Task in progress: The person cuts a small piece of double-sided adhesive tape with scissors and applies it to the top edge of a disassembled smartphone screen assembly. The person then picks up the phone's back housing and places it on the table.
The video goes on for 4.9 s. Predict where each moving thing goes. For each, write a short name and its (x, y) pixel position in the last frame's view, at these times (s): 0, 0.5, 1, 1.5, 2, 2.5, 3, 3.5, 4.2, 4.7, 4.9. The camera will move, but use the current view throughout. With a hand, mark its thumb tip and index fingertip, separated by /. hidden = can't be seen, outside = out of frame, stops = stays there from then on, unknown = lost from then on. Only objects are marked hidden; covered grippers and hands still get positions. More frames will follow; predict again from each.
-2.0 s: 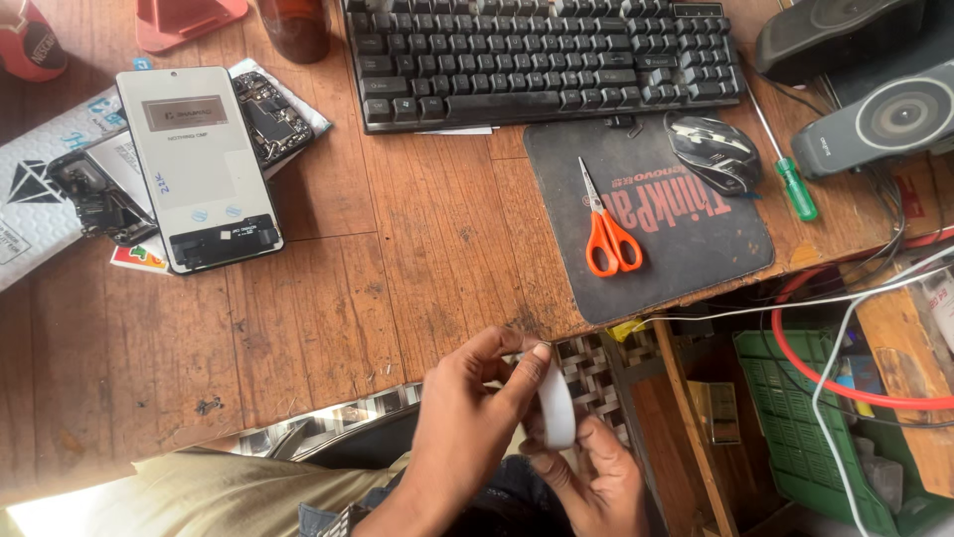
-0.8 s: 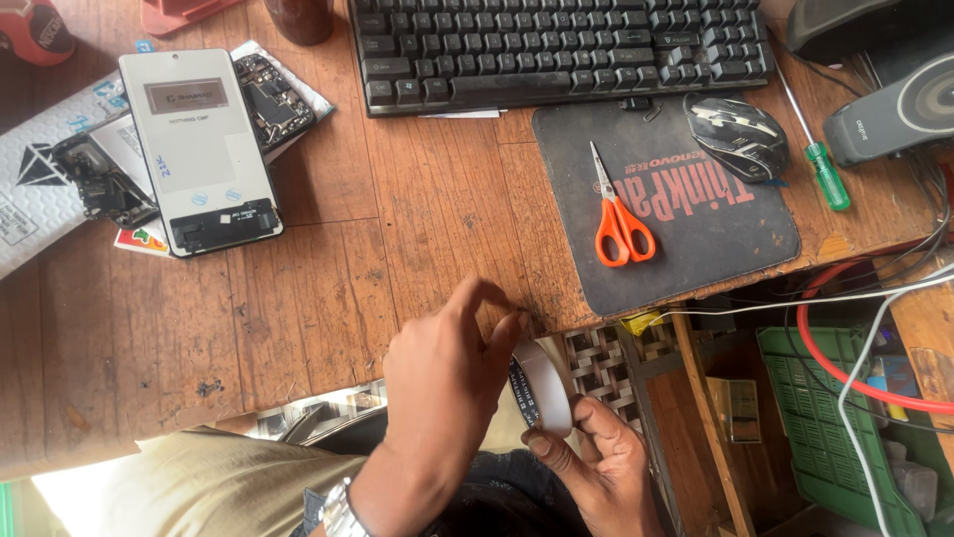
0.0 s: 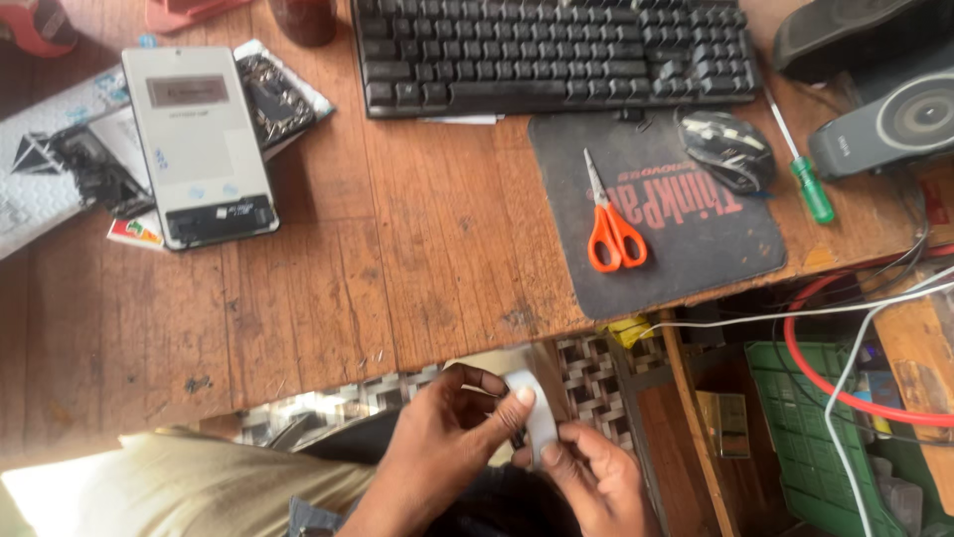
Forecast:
white tape roll: (532, 413) (532, 423) (539, 445) (537, 438) (538, 445) (544, 451) (545, 454) (545, 460) (538, 467) (552, 479) (579, 477)
orange-handled scissors: (608, 219) (608, 219) (599, 212) (630, 307) (623, 384) (603, 381) (594, 381) (594, 380) (592, 381) (680, 400) (736, 338)
left hand: (525, 396)/(501, 397) (529, 397)/(519, 380) (532, 398)/(524, 396) (531, 405)/(527, 389) (531, 405)/(528, 396) (531, 402)/(530, 398) (531, 398)/(531, 405) (527, 396)/(530, 406) (521, 407)/(531, 408) (550, 427)/(550, 432) (583, 421)/(584, 421)
right hand: (548, 446)/(532, 443) (610, 385)/(610, 370) (606, 239)/(618, 238) (653, 331)/(628, 299) (666, 412)/(618, 371) (645, 396)/(598, 372) (635, 392)/(591, 374) (633, 387)/(593, 372) (633, 388)/(592, 375) (722, 410)/(674, 385) (757, 360)/(713, 314)

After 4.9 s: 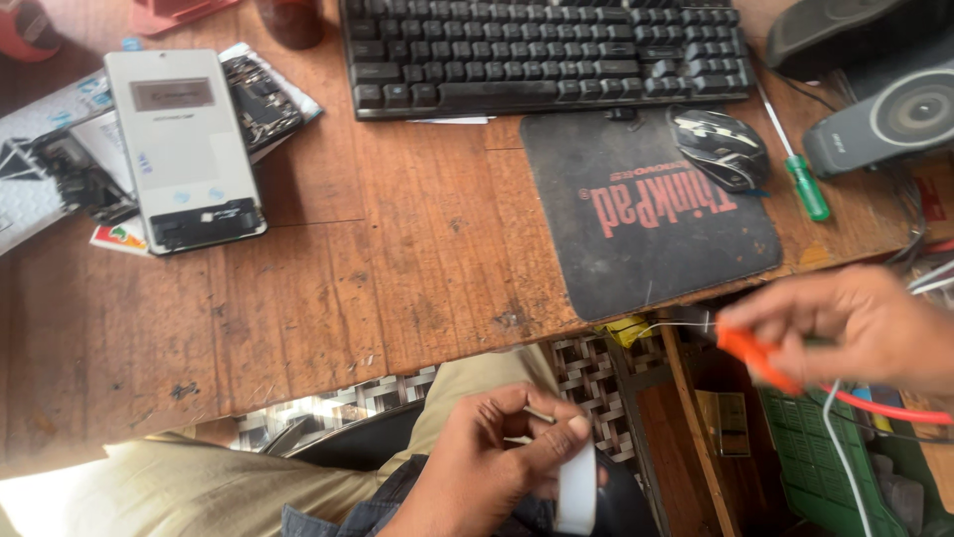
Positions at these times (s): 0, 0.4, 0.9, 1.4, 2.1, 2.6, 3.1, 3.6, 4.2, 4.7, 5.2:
white tape roll: (575, 482) (658, 254) (635, 179) (624, 175) (624, 175) (624, 175) (624, 175) (624, 175) (624, 175) (616, 158) (631, 127)
orange-handled scissors: (738, 342) (694, 206) (676, 196) hidden hidden hidden hidden hidden (687, 206) stops
left hand: (580, 425)/(582, 425) (673, 234)/(667, 232) (659, 175)/(655, 162) (650, 194)/(643, 169) (653, 204)/(654, 149) (641, 202)/(637, 172) (642, 204)/(637, 175) (636, 203)/(626, 189) (631, 189)/(617, 186) (626, 169)/(594, 109) (612, 154)/(584, 111)
right hand: (760, 364)/(715, 318) (707, 221)/(714, 186) (706, 207)/(709, 174) (675, 176)/(658, 176) (668, 185)/(650, 192) (666, 189)/(645, 195) (659, 190)/(643, 197) (676, 184)/(663, 164) (649, 188)/(647, 176) (652, 140)/(651, 117) (641, 166)/(662, 99)

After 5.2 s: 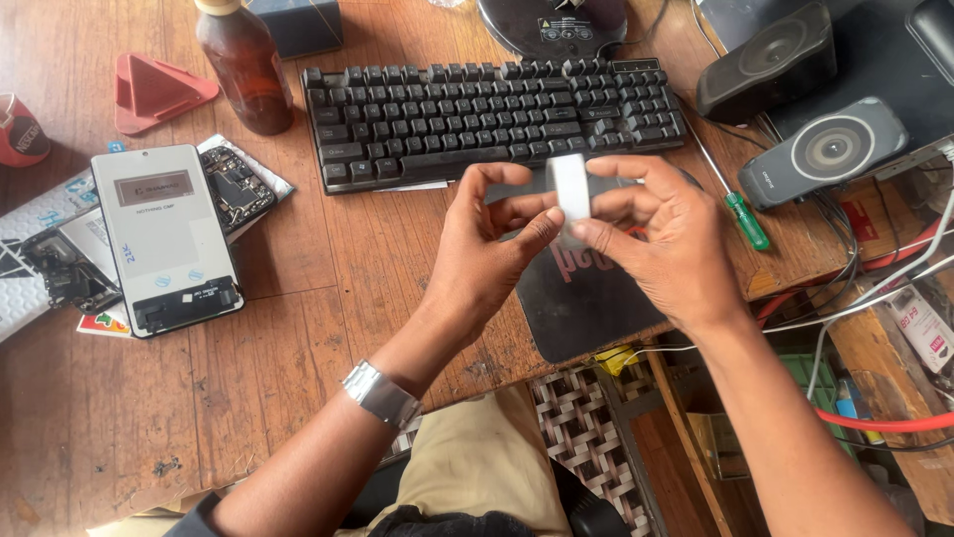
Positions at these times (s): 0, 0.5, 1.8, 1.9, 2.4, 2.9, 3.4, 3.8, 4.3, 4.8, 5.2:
white tape roll: (568, 191) (594, 200) (614, 230) stops
orange-handled scissors: (633, 253) (633, 253) (680, 332) (681, 334) (602, 486) (536, 508) (529, 494) (530, 492) (529, 492) (527, 492) (537, 502)
left hand: (553, 217)/(525, 179) (398, 297)/(406, 304) (488, 428)/(494, 435) (489, 428)/(491, 438) (488, 431)/(493, 445) (486, 436)/(493, 448) (484, 441)/(495, 448) (483, 439)/(491, 446) (477, 437)/(490, 443) stops
right hand: (579, 227)/(590, 167) (597, 250)/(601, 212) (707, 347)/(679, 339) (704, 350)/(674, 348) (657, 522)/(597, 487) (566, 535)/(530, 502) (554, 530)/(527, 499) (550, 528)/(531, 501) (546, 529)/(529, 501) (535, 530)/(528, 507) outside/(533, 525)

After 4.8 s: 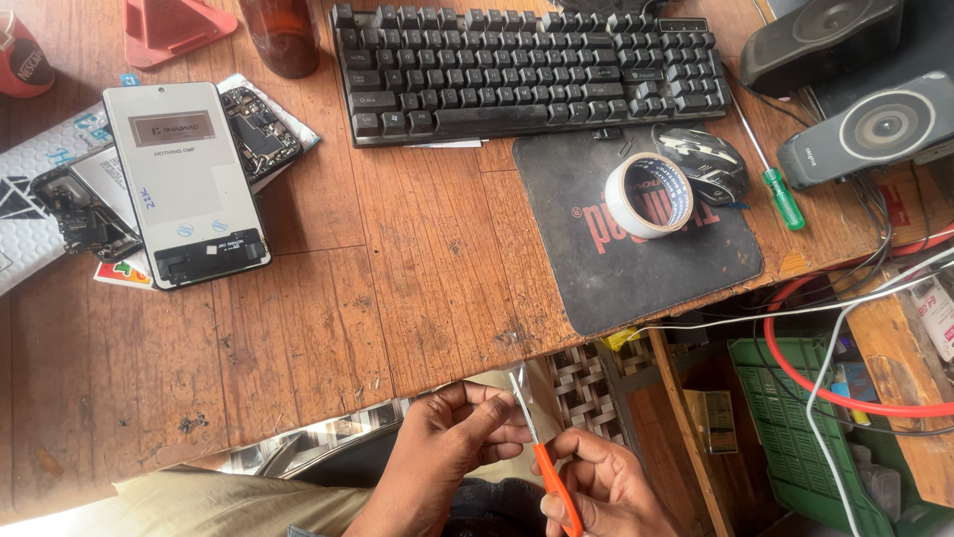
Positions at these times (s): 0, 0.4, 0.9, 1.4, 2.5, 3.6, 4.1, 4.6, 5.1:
orange-handled scissors: (544, 458) (556, 468) (618, 296) (595, 261) stops
smartphone screen assembly: (185, 185) (185, 185) (185, 185) (185, 185) (185, 185) (185, 185) (185, 185) (188, 184) (208, 197)
small piece of clear tape: (516, 404) hidden hidden hidden (518, 360) (514, 285) (490, 256) (452, 274) (449, 281)
left hand: (499, 397)/(507, 407) (496, 397)/(507, 409) (499, 398)/(509, 412) (504, 404)/(514, 415) (502, 405)/(508, 412) (487, 408)/(490, 408) (427, 444)/(426, 423) (150, 261)/(126, 258) (185, 282)/(166, 237)
right hand: (552, 494)/(541, 471) (583, 505)/(546, 489) (639, 330)/(648, 307) (571, 371)/(554, 330) (538, 361)/(535, 348) (548, 282)/(537, 273) (521, 251)/(507, 251) (503, 259)/(487, 258) (499, 266)/(487, 263)

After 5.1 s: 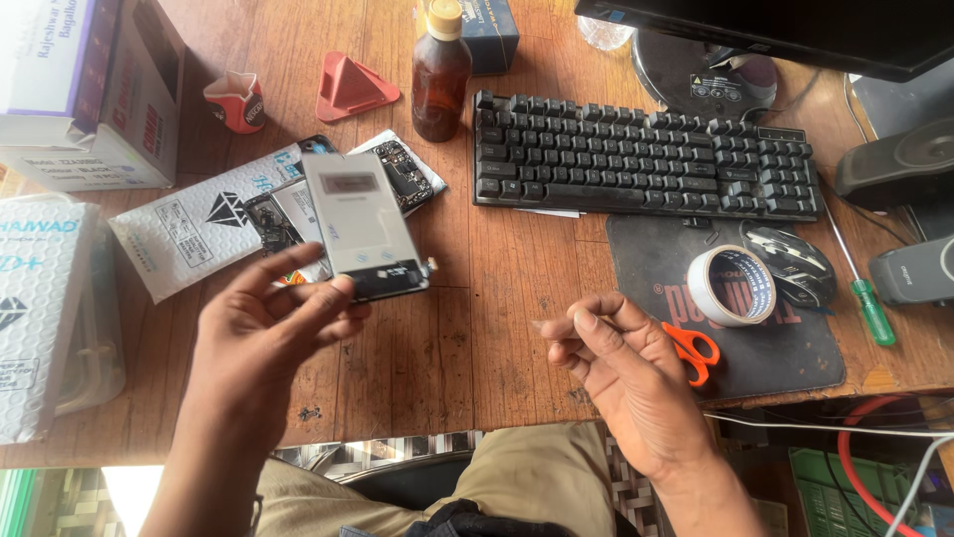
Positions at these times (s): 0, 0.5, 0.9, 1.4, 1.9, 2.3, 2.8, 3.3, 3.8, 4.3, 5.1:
smartphone screen assembly: (365, 227) (381, 247) (419, 327) (490, 391) (481, 395) (503, 373) (498, 364) stops
small piece of clear tape: (543, 328) (494, 344) (497, 320) (533, 337) (500, 316) (525, 272) (516, 271) (508, 273) (502, 267) (501, 263) (488, 262)
left hand: (335, 291)/(322, 252) (441, 325)/(414, 300) (502, 367)/(481, 336) (448, 450)/(461, 397) (468, 354)/(459, 293) (483, 343)/(457, 299) (479, 339)/(449, 283) (484, 338)/(453, 299) (478, 341)/(445, 276) (475, 341)/(448, 270) (480, 284)/(473, 281)
right hand: (591, 322)/(579, 318) (532, 351)/(519, 340) (527, 330)/(515, 320) (560, 334)/(547, 333) (522, 310)/(511, 316) (559, 269)/(540, 271) (556, 258)/(538, 265) (543, 261)/(526, 268) (534, 257)/(519, 263) (530, 255)/(514, 262) (525, 252)/(507, 255)

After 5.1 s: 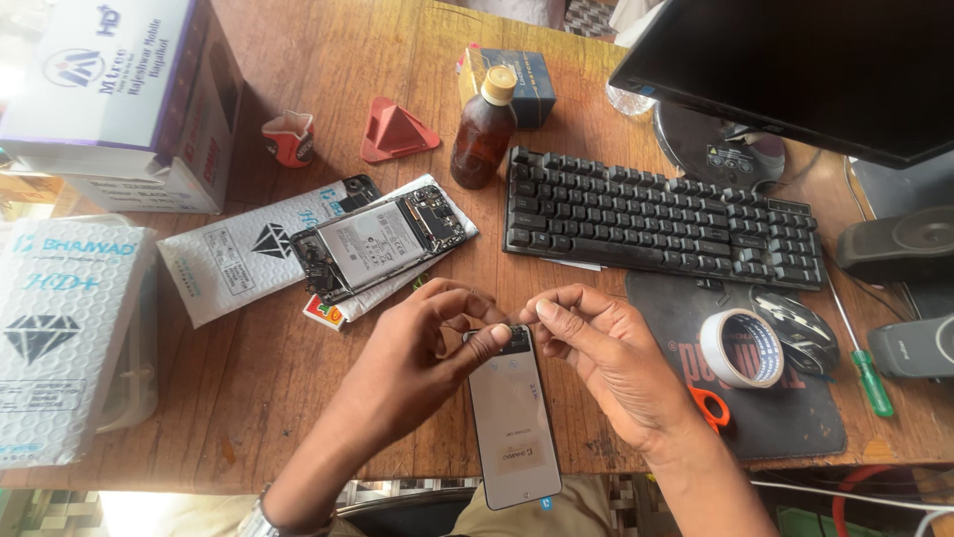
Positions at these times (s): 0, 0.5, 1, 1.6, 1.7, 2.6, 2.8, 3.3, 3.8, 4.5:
smartphone screen assembly: (513, 418) (513, 418) (513, 418) (513, 418) (513, 418) (513, 418) (513, 418) (513, 418) (514, 421) (543, 430)
small piece of clear tape: (516, 318) (514, 318) (510, 318) (504, 314) (505, 314) (500, 314) (501, 317) (500, 321) (493, 327) (504, 321)
left hand: (508, 340)/(499, 334) (495, 322)/(484, 337) (491, 314)/(485, 330) (486, 310)/(478, 326) (487, 309)/(477, 328) (491, 317)/(472, 322) (489, 327)/(463, 313) (491, 482)/(451, 462) (504, 472)/(450, 425) (527, 434)/(484, 356)
right hand: (553, 311)/(533, 311) (555, 312)/(543, 300) (553, 318)/(542, 303) (556, 319)/(535, 301) (554, 317)/(536, 300) (513, 314)/(503, 311) (516, 311)/(507, 307) (512, 325)/(507, 321) (505, 334)/(501, 326) (515, 336)/(505, 328)

